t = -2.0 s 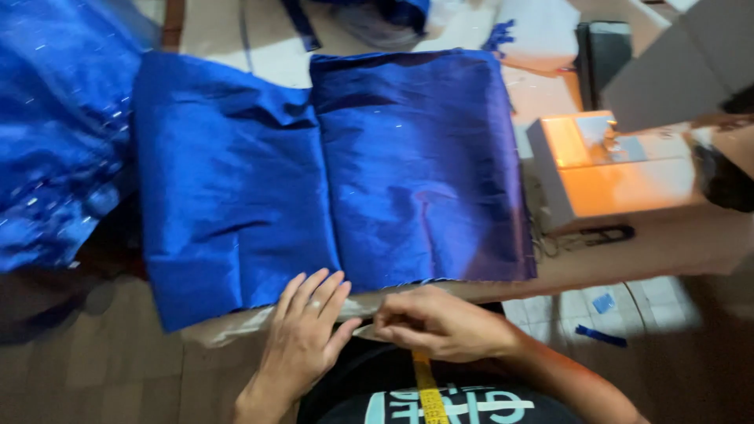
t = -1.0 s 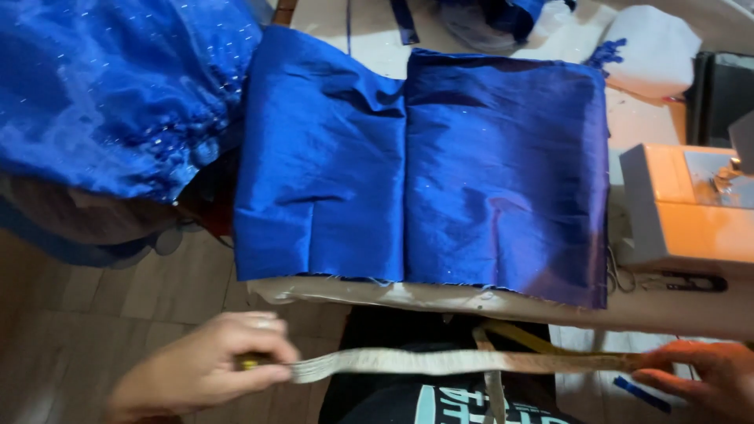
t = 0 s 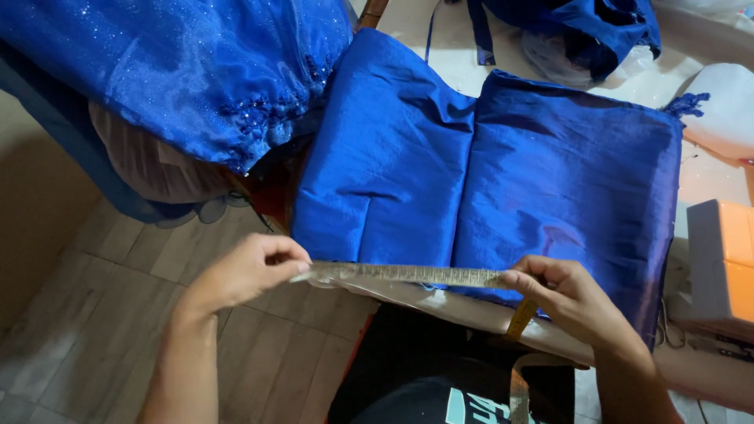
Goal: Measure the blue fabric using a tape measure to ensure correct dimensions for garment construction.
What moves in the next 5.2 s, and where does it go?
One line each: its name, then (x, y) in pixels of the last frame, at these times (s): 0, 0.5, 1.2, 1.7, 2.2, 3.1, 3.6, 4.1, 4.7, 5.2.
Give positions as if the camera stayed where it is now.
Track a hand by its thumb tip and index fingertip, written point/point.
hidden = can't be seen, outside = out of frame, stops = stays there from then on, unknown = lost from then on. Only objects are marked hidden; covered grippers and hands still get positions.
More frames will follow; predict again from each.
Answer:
yellow and white tape measure: (442, 277) (436, 263) (437, 263) (433, 265) (434, 267) (463, 269) (464, 270) (463, 269) (468, 270) (512, 280)
left hand: (309, 268)/(309, 277) (298, 241)/(293, 243) (296, 242)/(292, 242) (292, 240)/(285, 234) (292, 240)/(282, 233) (454, 287)/(461, 270) (455, 281)/(457, 274) (454, 282)/(460, 275) (454, 288)/(466, 270) (447, 276)/(457, 269)
right hand: (505, 279)/(505, 299) (495, 266)/(493, 278) (491, 268)/(494, 279) (486, 271)/(495, 280) (483, 275)/(497, 280) (484, 272)/(497, 280) (484, 273)/(499, 280) (483, 272)/(498, 279) (484, 272)/(497, 277) (619, 314)/(629, 329)

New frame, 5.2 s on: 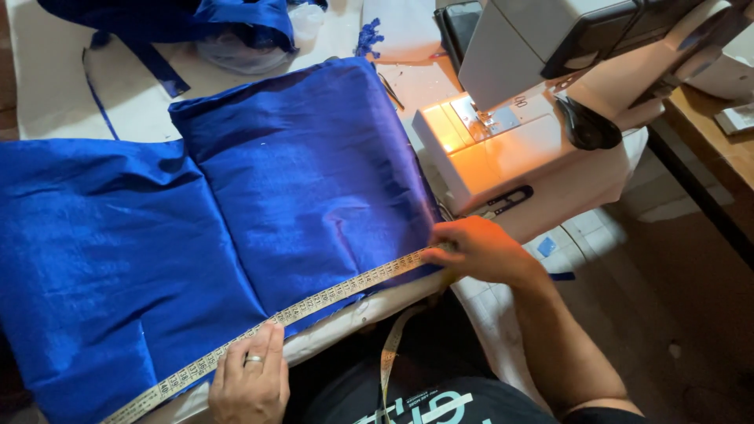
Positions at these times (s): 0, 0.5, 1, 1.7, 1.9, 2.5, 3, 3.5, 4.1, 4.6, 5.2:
yellow and white tape measure: (330, 296) (341, 292) (340, 293) (340, 292) (332, 292) (386, 357) (382, 347) (390, 340) (418, 313) (347, 315) (250, 202)
left hand: (273, 339)/(279, 325) (275, 338)/(282, 323) (277, 340)/(280, 325) (277, 341)/(279, 326) (281, 335)/(281, 327) (377, 351)/(384, 347) (370, 348)/(372, 352) (404, 370)/(396, 354) (257, 423)/outside (185, 309)/(219, 329) (211, 249)/(224, 263)
right hand: (421, 256)/(436, 261) (451, 247)/(469, 254) (454, 248)/(464, 249) (468, 249)/(467, 249) (464, 258)/(468, 261) (401, 360)/(402, 355) (391, 349)/(394, 341) (409, 320)/(415, 314) (563, 193)/(570, 192) (467, 170)/(462, 157) (357, 160)/(348, 138)

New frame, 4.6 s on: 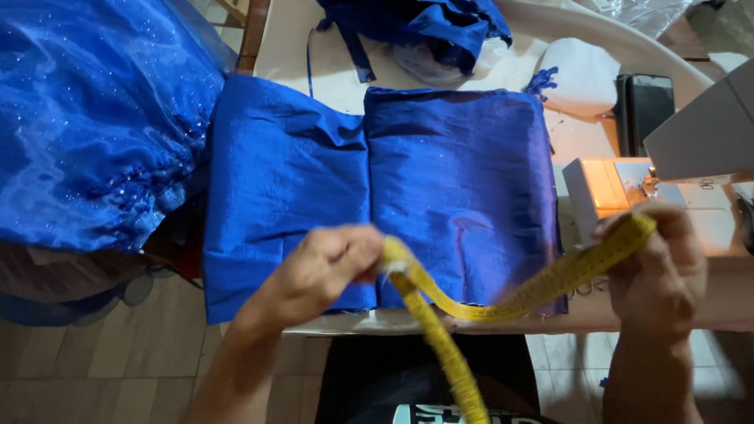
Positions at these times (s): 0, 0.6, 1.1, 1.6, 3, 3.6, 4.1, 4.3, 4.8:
yellow and white tape measure: (483, 313) (422, 187) (470, 284) (368, 399) (407, 323) (408, 319) (402, 323) stops
left hand: (379, 247)/(386, 275) (379, 212)/(379, 227) unknown
right hand: (643, 232)/(641, 217) (527, 185)/(527, 163) (451, 344)/(462, 349) unknown

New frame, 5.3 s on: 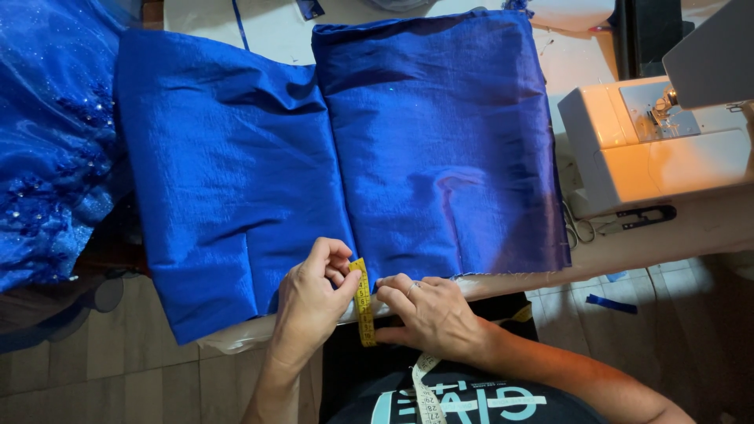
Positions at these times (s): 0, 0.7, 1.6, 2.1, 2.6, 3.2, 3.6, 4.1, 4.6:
small white tailor's chalk: hidden hidden hidden hidden hidden (397, 253) (351, 258) stops
left hand: (355, 274)/(349, 259) (358, 273)/(350, 258) (354, 274)/(343, 258) (362, 285)/(369, 269) (362, 294)/(366, 274) (361, 297)/(366, 277) (357, 297)/(362, 278) stops
right hand: (371, 334)/(379, 294) (376, 332)/(373, 301) (377, 334)/(373, 304) (374, 332)/(370, 302) (378, 315)/(379, 304) (393, 255)/(390, 245) (368, 256)/(350, 252) (366, 264)/(353, 254) (368, 263)/(353, 256)

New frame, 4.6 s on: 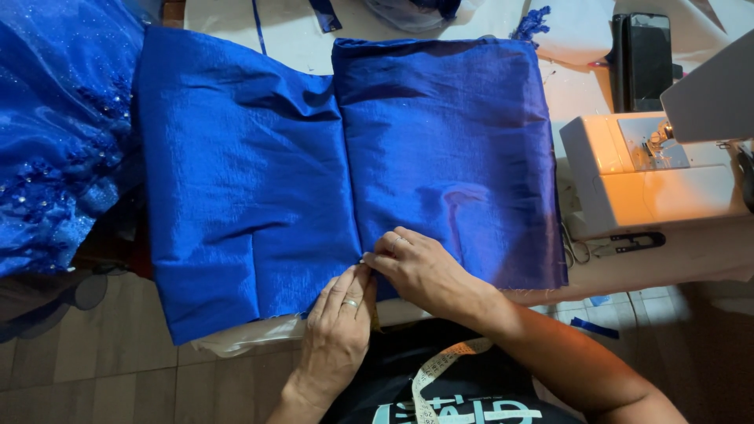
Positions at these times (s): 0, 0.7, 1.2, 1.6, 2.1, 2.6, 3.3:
yellow and white tape measure: (373, 318) (375, 317) (375, 315) (370, 308) (375, 302) (370, 276) (363, 302)
small white tailor's chalk: (364, 258) (361, 258) (393, 243) (419, 306) (385, 356) (394, 349) (375, 376)
left hand: (363, 295)/(373, 273) (364, 295)/(373, 273) (367, 286)/(374, 278) (365, 281)/(354, 275) (362, 267)/(357, 264) (342, 204)/(338, 204) (345, 238)/(356, 239)
right hand: (377, 265)/(362, 257) (375, 265)/(360, 258) (395, 249)/(382, 238) (418, 305)/(418, 307) (385, 362)/(381, 357) (390, 353)/(392, 346) (374, 383)/(373, 380)

